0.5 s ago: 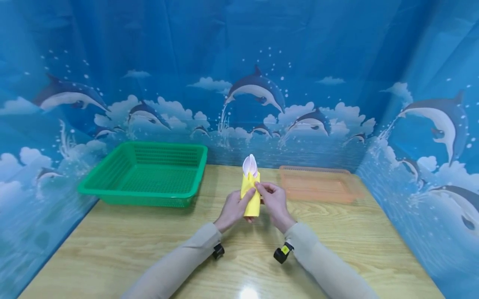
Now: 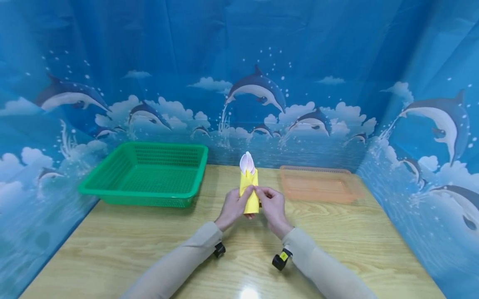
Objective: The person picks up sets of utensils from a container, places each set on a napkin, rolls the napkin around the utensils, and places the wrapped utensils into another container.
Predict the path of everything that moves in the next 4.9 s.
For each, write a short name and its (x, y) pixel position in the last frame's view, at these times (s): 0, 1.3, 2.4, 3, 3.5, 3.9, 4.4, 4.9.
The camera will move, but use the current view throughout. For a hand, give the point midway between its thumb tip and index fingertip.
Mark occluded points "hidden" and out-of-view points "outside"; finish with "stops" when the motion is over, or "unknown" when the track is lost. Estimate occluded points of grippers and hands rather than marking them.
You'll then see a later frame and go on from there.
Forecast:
white utensils wrapped in yellow napkin: (249, 184) (246, 181) (254, 188) (255, 189) (248, 186) (238, 176) (222, 169) (198, 158)
left hand: (255, 192) (251, 189) (255, 194) (260, 196) (253, 200) (243, 191) (226, 181) (202, 170)
right hand: (254, 189) (252, 202) (254, 201) (256, 201) (256, 196) (254, 198) (263, 189) (268, 185)

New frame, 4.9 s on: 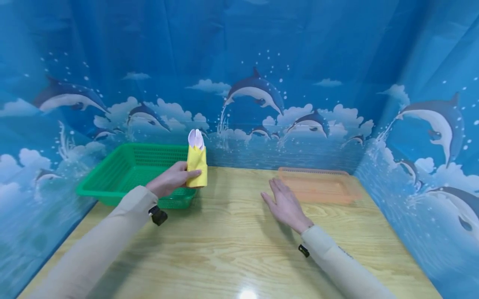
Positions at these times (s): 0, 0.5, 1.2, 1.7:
white utensils wrapped in yellow napkin: (197, 159) (182, 162) (186, 178) (188, 182)
left hand: (201, 171) (184, 174) (179, 187) (182, 191)

